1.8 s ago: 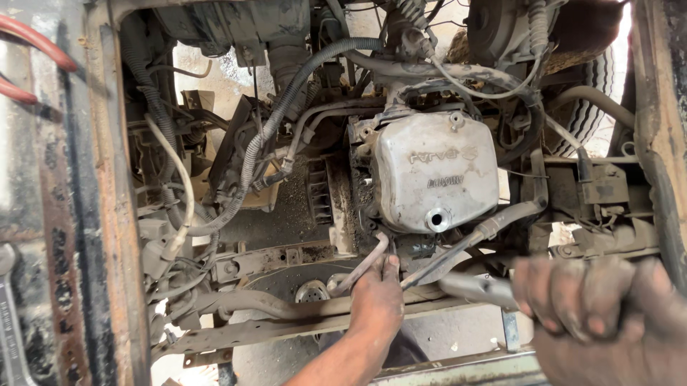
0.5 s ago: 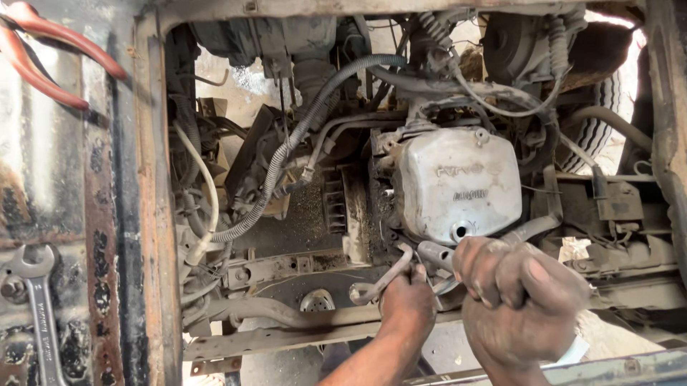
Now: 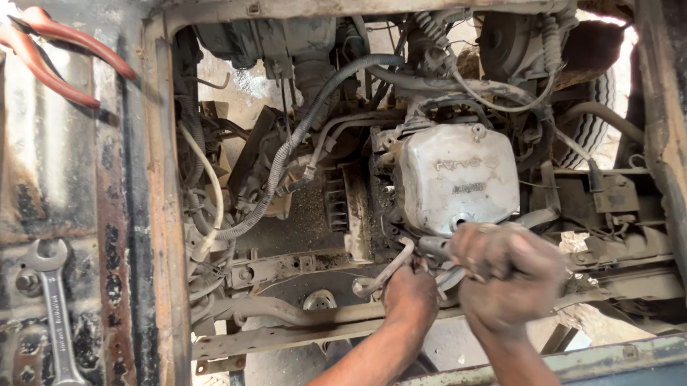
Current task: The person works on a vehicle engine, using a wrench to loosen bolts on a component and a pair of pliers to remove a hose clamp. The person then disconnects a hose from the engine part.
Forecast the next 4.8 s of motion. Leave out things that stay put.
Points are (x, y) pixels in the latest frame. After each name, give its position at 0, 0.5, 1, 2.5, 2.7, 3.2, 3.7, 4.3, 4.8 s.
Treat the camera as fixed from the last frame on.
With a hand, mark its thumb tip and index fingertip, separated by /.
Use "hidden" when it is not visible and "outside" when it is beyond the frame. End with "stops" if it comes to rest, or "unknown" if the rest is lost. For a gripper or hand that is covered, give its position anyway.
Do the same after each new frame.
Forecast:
steel tubular box spanner: (447, 249) (434, 251) (431, 246) (437, 255) (437, 255) (461, 263) (444, 249) (450, 255) (463, 264)
red-handled pliers: (56, 51) (56, 51) (56, 51) (56, 51) (56, 51) (56, 51) (56, 51) (56, 51) (17, 4)
left hand: (421, 265)/(418, 262) (424, 269)/(418, 264) (424, 265)/(422, 268) (425, 262)/(422, 264) (426, 285)/(412, 279) (435, 276)/(438, 240) (426, 273)/(447, 230) (437, 276)/(444, 237) (438, 263)/(441, 233)
right hand: (514, 246)/(503, 279) (498, 244)/(484, 276) (485, 230)/(471, 267) (498, 231)/(491, 264) (500, 237)/(491, 267) (499, 231)/(471, 271) (664, 185)/(667, 182) (459, 123)/(460, 100) (52, 79)/(44, 24)

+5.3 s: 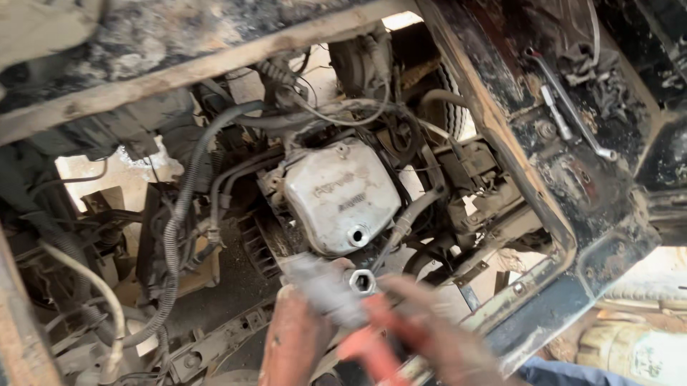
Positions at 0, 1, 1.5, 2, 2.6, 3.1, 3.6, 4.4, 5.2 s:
steel tubular box spanner: (361, 283) (332, 299) (351, 305) (351, 288) (349, 281) (346, 291) (348, 296) (339, 284) (411, 321)
red-handled pliers: (360, 327) (413, 310) (421, 325) (396, 305) (422, 278) (410, 306) (423, 314) (534, 262) (607, 179)
L-shaped metal hex key: hidden hidden hidden hidden (369, 313) hidden hidden (383, 325) hidden
left hand: (335, 298)/(344, 269) (331, 308)/(336, 267) (344, 311)/(350, 276) (331, 310)/(348, 274) (342, 301)/(348, 270) (345, 308)/(348, 284) (349, 315)/(349, 287) (356, 302)/(346, 292) (393, 329)/(395, 313)
right hand: (402, 337)/(405, 297) (422, 326)/(408, 297) (445, 313)/(416, 310) (433, 314)/(385, 307) (434, 298)/(409, 267) (438, 312)/(404, 301) (454, 322)/(413, 306) (523, 292)/(556, 234) (498, 285)/(456, 266)

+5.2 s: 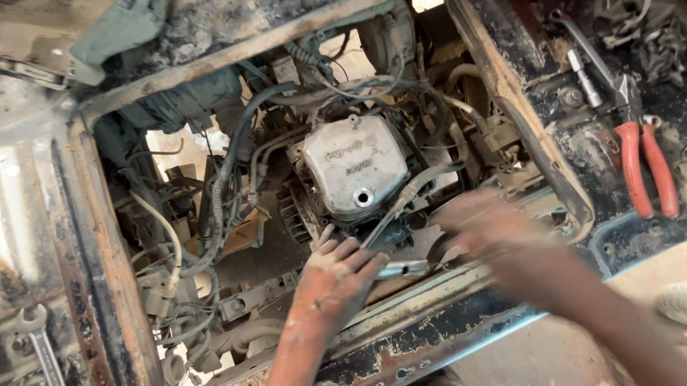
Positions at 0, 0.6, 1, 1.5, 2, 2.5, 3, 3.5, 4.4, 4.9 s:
steel tubular box spanner: (397, 269) (408, 254) (392, 260) (379, 228) (378, 223) (443, 224) (626, 52) hidden hidden hidden
left hand: (381, 274)/(383, 260) (330, 251)/(346, 240) (337, 249)/(343, 234) (342, 239)/(342, 230) (343, 244)/(343, 230) (339, 241)/(340, 226) (339, 239)/(340, 235) (336, 232)/(335, 224) (349, 235)/(344, 224) (315, 229)/(317, 209)
right hand: (492, 248)/(456, 229) (442, 271)/(427, 264) (416, 299)/(407, 284) (370, 275)/(386, 270) (386, 275)/(391, 257) (458, 258)/(461, 244) (585, 78)/(604, 57) (514, 113)/(516, 105) (420, 123)/(390, 116) (374, 123)/(364, 121)

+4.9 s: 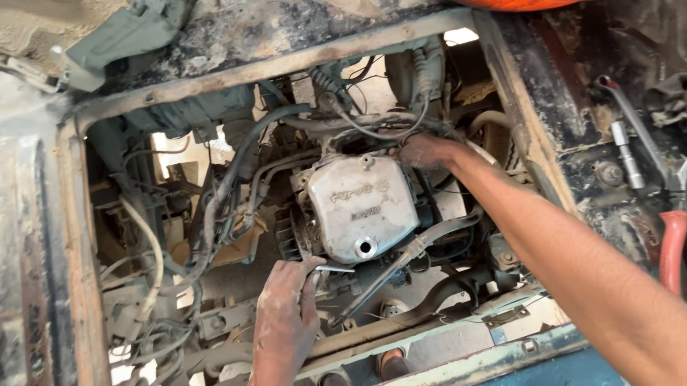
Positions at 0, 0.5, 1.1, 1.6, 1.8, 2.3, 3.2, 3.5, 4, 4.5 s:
L-shaped metal hex key: (331, 268) (336, 283) (332, 284) (339, 280) (337, 281) (334, 280) (341, 281) (337, 269) (313, 291) (329, 279)
left hand: (309, 281)/(315, 259) (332, 286)/(329, 270) (327, 289)/(330, 270) (332, 286)/(335, 268) (330, 291)/(337, 273) (326, 302)/(338, 280) (338, 277)/(332, 275) (336, 293)/(330, 285) (299, 283)/(276, 263) (314, 283)/(308, 260)
right hand: (391, 158)/(380, 153) (404, 276)/(402, 263) (405, 278)/(405, 270) (404, 281)/(408, 275) (404, 279)/(408, 274) (396, 292)/(399, 278) (357, 301)/(350, 284) (354, 268)/(345, 258) (328, 271)/(317, 261) (349, 287)/(325, 276)

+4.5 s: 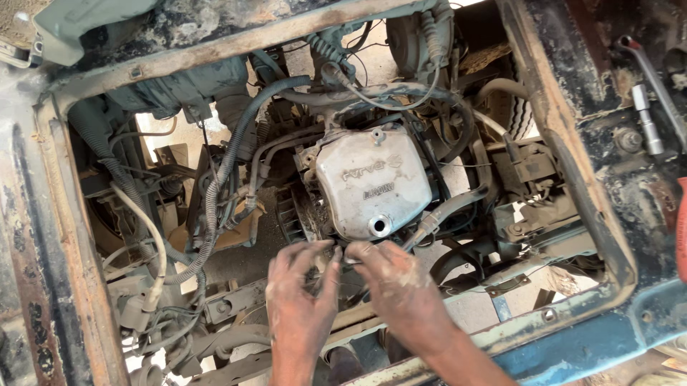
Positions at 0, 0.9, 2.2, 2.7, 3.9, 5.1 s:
L-shaped metal hex key: (349, 261) (327, 270) (340, 262) (342, 254) (338, 258) (329, 264)
left hand: (333, 266)/(324, 243) (347, 272)/(345, 251) (345, 268)/(346, 251) (342, 270)/(344, 256) (341, 269)/(351, 260) (345, 263)/(342, 253)
right hand: (370, 268)/(344, 258) (347, 288)/(339, 276) (367, 271)/(351, 261) (345, 268)/(345, 239) (340, 266)/(343, 236) (335, 264)/(333, 246)

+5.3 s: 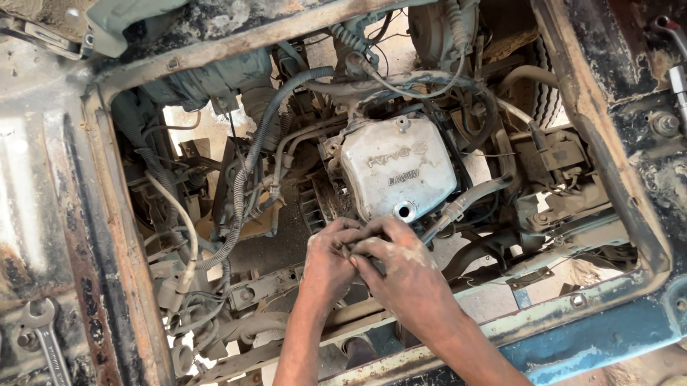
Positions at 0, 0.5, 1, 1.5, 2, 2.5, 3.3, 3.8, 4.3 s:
L-shaped metal hex key: (349, 249) (373, 242) (362, 261) (376, 236) (375, 246) (383, 243) (372, 243) (357, 245) (358, 252)
right hand: (355, 261)/(358, 251) (388, 241)/(373, 225) (368, 263)/(363, 255) (389, 235)/(392, 218) (373, 273)/(362, 258) (392, 238)/(390, 228) (376, 263)/(388, 249) (362, 272)/(364, 255) (351, 259)/(366, 248)

